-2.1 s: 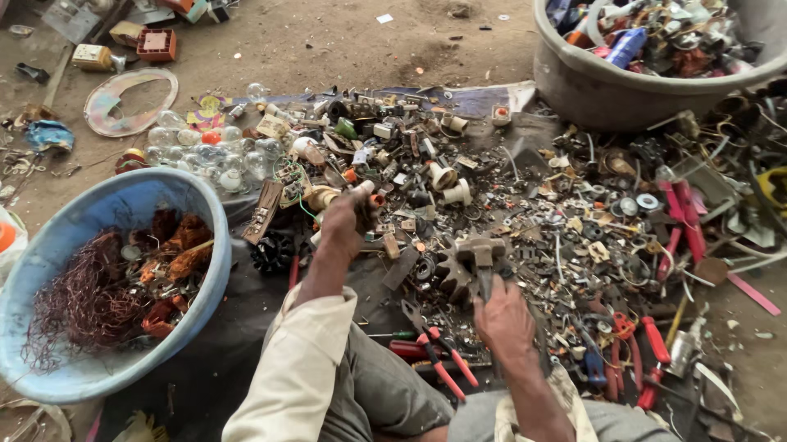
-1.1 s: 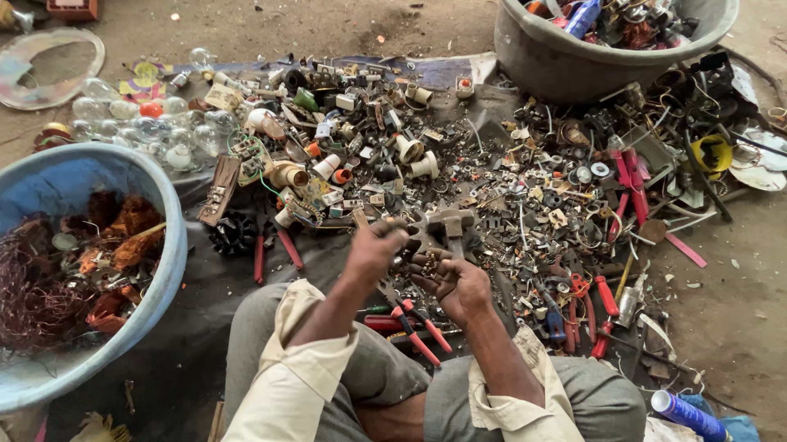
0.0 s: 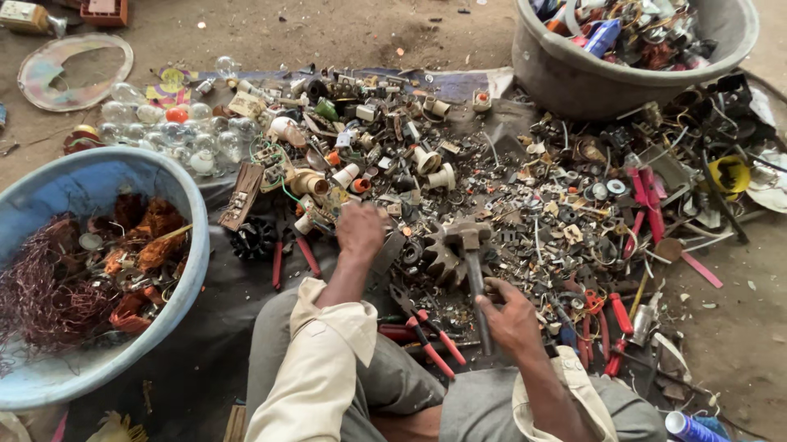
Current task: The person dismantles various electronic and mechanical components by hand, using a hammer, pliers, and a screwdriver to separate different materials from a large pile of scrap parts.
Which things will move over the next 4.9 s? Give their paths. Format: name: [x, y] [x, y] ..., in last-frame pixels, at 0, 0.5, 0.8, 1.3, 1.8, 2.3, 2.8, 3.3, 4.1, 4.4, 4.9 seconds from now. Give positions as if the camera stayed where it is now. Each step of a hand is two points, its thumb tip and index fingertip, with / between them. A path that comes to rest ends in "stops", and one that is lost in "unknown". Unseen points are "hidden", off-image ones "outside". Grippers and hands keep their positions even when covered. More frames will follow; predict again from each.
metal hammer: [475, 268] [478, 258] [481, 258] [483, 266] [487, 263] [487, 263] [475, 264] [480, 264] [484, 246] stops
small white and metal electrical component: hidden hidden hidden hidden hidden hidden [429, 224] [424, 217] [447, 230] stops
flat brown strip: hidden hidden hidden hidden hidden [427, 224] [375, 207] stops
left hand: [376, 211]/[373, 214] [384, 201]/[385, 202] [395, 204]/[397, 200] [423, 225]/[428, 222] [378, 211]/[377, 216] [392, 209]/[386, 204] [422, 219]/[426, 218] [419, 221]/[420, 215] [440, 240]/[448, 213] [444, 242]/[447, 202] [440, 244]/[450, 201]
right hand: [479, 299]/[488, 282] [462, 300]/[474, 280] [462, 299]/[472, 279] [462, 290]/[480, 263] [454, 299]/[459, 293] [499, 288]/[501, 257] [464, 289]/[485, 267] [469, 278]/[474, 280] [477, 274]/[499, 247] [478, 282]/[497, 256] [479, 279]/[500, 249]

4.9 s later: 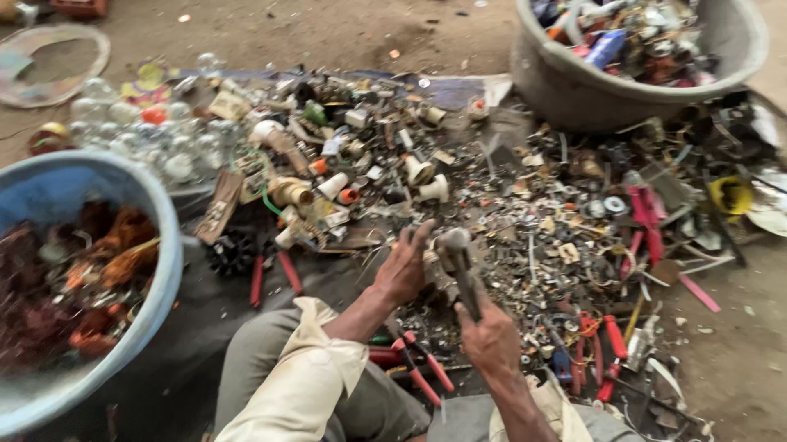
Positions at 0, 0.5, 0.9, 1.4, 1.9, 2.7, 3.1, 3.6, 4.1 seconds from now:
metal hammer: [464, 273] [473, 269] [465, 274] [468, 269] [458, 271] [472, 264] [469, 266] [486, 253] [482, 277]
small white and metal electrical component: [429, 250] [429, 255] [428, 251] [427, 250] [425, 248] [424, 245] [395, 241] [420, 242] [434, 251]
left hand: [421, 263]/[432, 220] [420, 264]/[426, 224] [420, 265]/[426, 253] [422, 260]/[428, 253] [422, 260]/[426, 256] [423, 265]/[424, 251] [394, 231]/[401, 234] [417, 243]/[419, 238] [435, 249]/[434, 251]
right hand: [461, 302]/[482, 270] [466, 307]/[484, 282] [461, 308]/[482, 280] [462, 305]/[483, 278] [458, 307]/[476, 276] [467, 296]/[485, 270] [460, 297]/[478, 265] [475, 286]/[491, 259] [470, 296]/[473, 287]

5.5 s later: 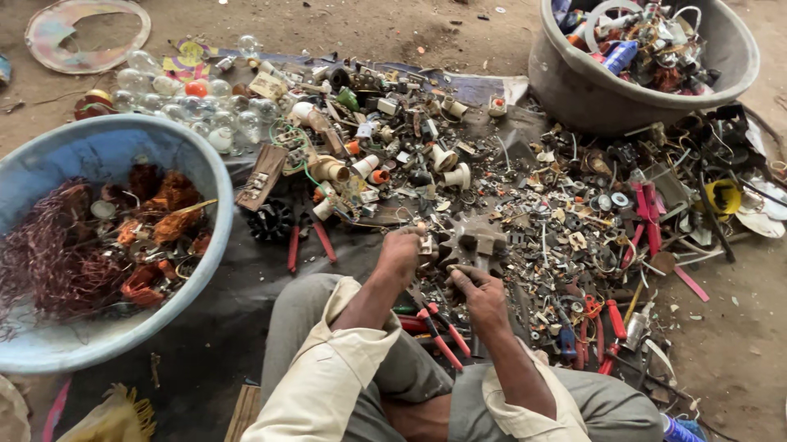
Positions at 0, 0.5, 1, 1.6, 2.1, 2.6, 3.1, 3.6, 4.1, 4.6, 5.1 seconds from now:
metal hammer: [482, 262] [482, 262] [482, 262] [482, 262] [482, 262] [483, 266] [486, 247] [502, 242] [508, 235] [475, 250] [514, 242]
small white and metal electrical component: [425, 243] [415, 220] [408, 216] [477, 257] [471, 264] [444, 241] [444, 241] [443, 241] [440, 239] [444, 235] [447, 231]
left hand: [420, 239]/[429, 231] [403, 203]/[414, 208] [390, 197]/[410, 207] [442, 237]/[443, 258] [458, 262]/[466, 260] [438, 243]/[441, 241] [444, 242]/[446, 238] [444, 242]/[444, 241] [443, 239]/[444, 239] [417, 216]/[416, 220] [415, 217]/[417, 220]
right hand: [456, 272]/[449, 268] [450, 259]/[445, 256] [421, 203]/[423, 185] [482, 269]/[478, 264] [479, 271]/[474, 262] [482, 276]/[470, 280] [477, 274]/[495, 252] [489, 271]/[508, 248] [495, 262]/[515, 240] [477, 272]/[490, 250] [498, 264]/[516, 239]

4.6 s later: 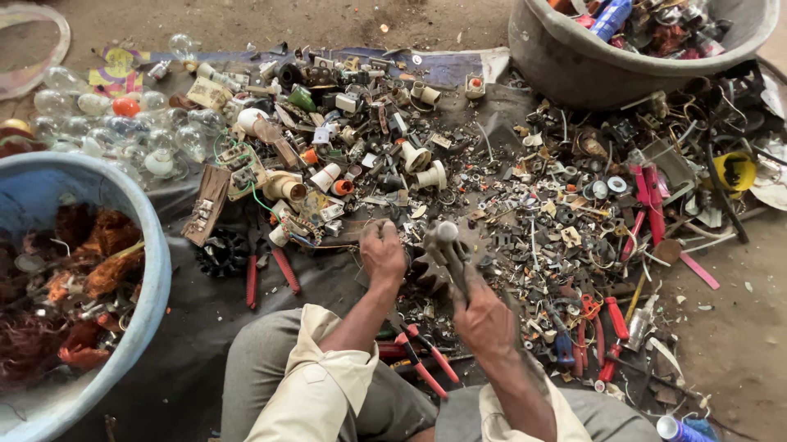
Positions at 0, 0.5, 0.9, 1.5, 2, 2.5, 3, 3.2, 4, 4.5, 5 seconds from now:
metal hammer: [453, 263] [492, 258] [477, 259] [479, 256] [456, 258] [461, 260] [475, 258] [534, 258] [456, 264] [446, 262] [468, 259]
left hand: [389, 224]/[390, 226] [388, 224]/[391, 226] [421, 236]/[423, 225] [421, 252]/[419, 237] [414, 248]/[421, 243] [417, 249]/[421, 251] [415, 252]/[421, 251] [414, 247]/[417, 256] [411, 258]/[415, 258] [411, 259]/[414, 257] [408, 257]/[416, 245]
right hand: [456, 286]/[470, 258] [476, 281]/[495, 251] [471, 286]/[480, 270] [470, 285]/[482, 264] [455, 287]/[468, 268] [456, 278]/[472, 257] [464, 282]/[478, 261] [497, 285]/[511, 259] [448, 289]/[465, 259] [443, 284]/[458, 262] [462, 286]/[470, 268]

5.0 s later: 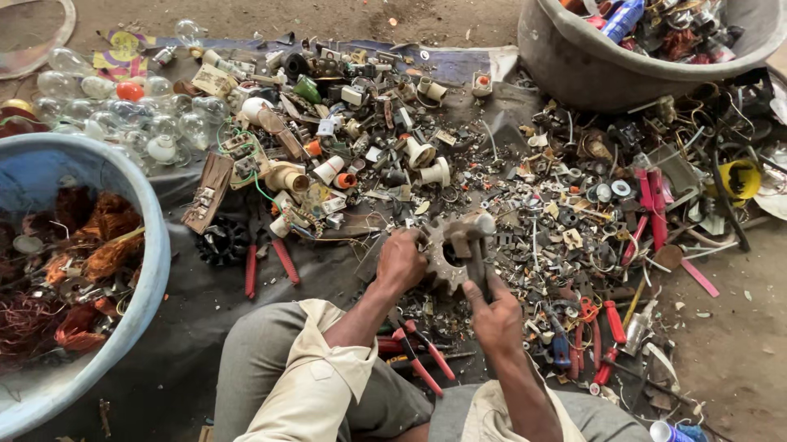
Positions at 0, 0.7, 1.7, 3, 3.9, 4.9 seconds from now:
metal hammer: [476, 258] [458, 264] [472, 263] [476, 284] [480, 315] [474, 284]
small white and metal electrical component: [423, 247] hidden [423, 251] [439, 254] [463, 268] [425, 244]
left hand: [414, 252]/[423, 240] [420, 255]/[423, 234] [415, 257]/[424, 242] [440, 240]/[440, 238] [455, 257]/[462, 257] [429, 248]/[425, 243]
right hand: [468, 284]/[477, 266] [453, 290]/[475, 266] [464, 288]/[468, 272] [467, 296]/[481, 275] [474, 272]/[473, 263] [465, 293]/[480, 282]

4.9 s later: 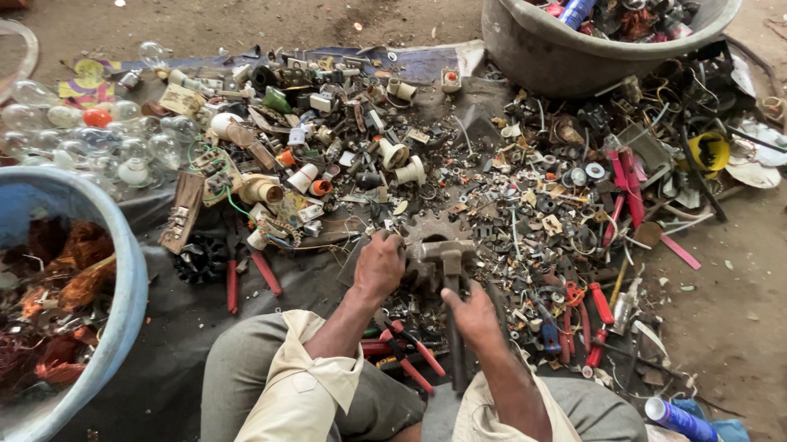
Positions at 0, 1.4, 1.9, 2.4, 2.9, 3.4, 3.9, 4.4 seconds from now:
metal hammer: [453, 280] [433, 253] [424, 255] [435, 261] [450, 263] stops
small white and metal electrical component: [401, 244] [399, 241] [399, 243] [398, 245] [399, 238] [388, 252] [377, 266] [365, 282]
left hand: [405, 249]/[401, 244] [402, 249]/[398, 238] [401, 251]/[398, 238] [401, 245]/[398, 238] [403, 240]/[403, 234] [438, 269]/[436, 264] [353, 266]/[356, 257] [347, 255]/[381, 264]
right hand: [445, 289]/[459, 277] [429, 281]/[438, 250] [430, 281]/[436, 263] [435, 282]/[447, 260] [442, 283]/[466, 255] [458, 261]/[441, 262] [440, 283]/[431, 279] [405, 263]/[403, 245]

